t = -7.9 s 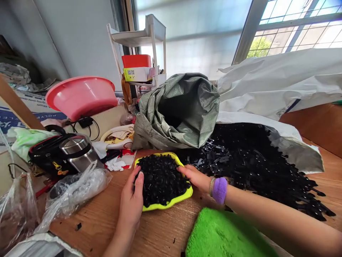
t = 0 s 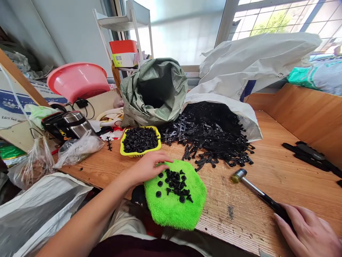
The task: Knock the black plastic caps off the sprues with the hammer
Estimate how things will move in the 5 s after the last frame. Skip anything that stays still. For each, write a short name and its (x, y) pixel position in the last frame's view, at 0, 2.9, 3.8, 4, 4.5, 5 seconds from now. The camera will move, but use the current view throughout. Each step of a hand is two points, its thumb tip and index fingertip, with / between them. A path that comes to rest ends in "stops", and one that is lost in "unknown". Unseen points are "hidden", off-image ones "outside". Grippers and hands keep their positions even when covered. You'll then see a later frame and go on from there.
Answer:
hammer with yellow tip and black grip: (265, 198) (231, 190) (190, 177) (187, 173) (197, 168) (196, 170)
left hand: (167, 166)/(172, 165) (161, 166)/(160, 163) (161, 166)/(158, 163) (162, 165)/(158, 163) (160, 162)/(156, 159) (161, 167)/(157, 160)
right hand: (276, 214)/(275, 208) (251, 223)/(239, 205) (198, 179)/(199, 187) (197, 176)/(199, 184) (203, 176)/(199, 182) unknown

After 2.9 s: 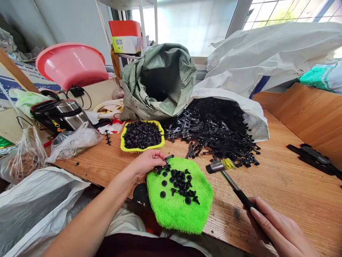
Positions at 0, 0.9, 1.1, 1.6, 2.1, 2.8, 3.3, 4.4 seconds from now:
hammer with yellow tip and black grip: (239, 193) (198, 178) (195, 174) (206, 169) (205, 172) (204, 175) (198, 177) (223, 188)
black plastic sprue: (163, 163) (160, 166) (162, 164) (157, 162) (159, 165) (160, 162) (158, 164) (151, 190)
left hand: (167, 165)/(165, 162) (167, 165)/(163, 162) (167, 165)/(163, 161) (166, 161)/(160, 157) (167, 167)/(162, 158) (167, 166)/(158, 157) (167, 166)/(157, 158) (160, 184)/(163, 182)
right hand: (262, 229)/(246, 208) (208, 182)/(207, 189) (206, 178)/(207, 186) (214, 179)/(207, 184) unknown

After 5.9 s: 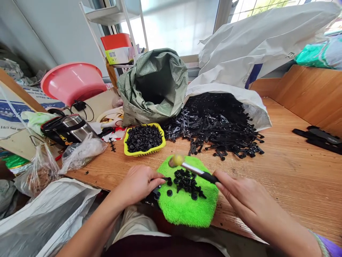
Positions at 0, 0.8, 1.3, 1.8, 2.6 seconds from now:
hammer with yellow tip and black grip: (205, 175) (224, 180) (238, 184) (234, 187) (202, 205)
black plastic sprue: (158, 188) (148, 170) (158, 164) (159, 173) (158, 174)
left hand: (164, 180)/(165, 182) (150, 168)/(154, 163) (161, 169)/(157, 165) (165, 175)/(161, 171) (167, 176)/(160, 172)

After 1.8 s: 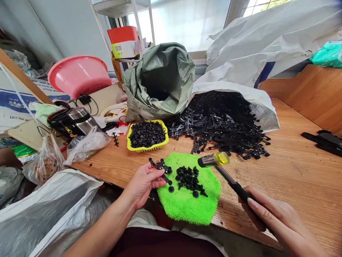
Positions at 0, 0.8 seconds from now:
hammer with yellow tip and black grip: (237, 188) (204, 203)
right hand: (262, 214)/(238, 195) (223, 210)/(221, 219)

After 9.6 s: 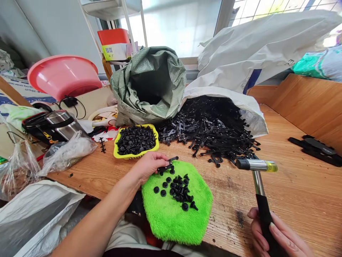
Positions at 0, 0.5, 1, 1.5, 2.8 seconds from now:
hammer with yellow tip and black grip: hidden hidden (235, 187) (199, 179) (226, 186)
black plastic sprue: (168, 164) (167, 164) (169, 165) (166, 167) (162, 170)
left hand: (169, 165)/(171, 163) (169, 164)/(170, 162) (171, 167)/(170, 165) (171, 166)/(170, 164) (171, 172)/(165, 163)

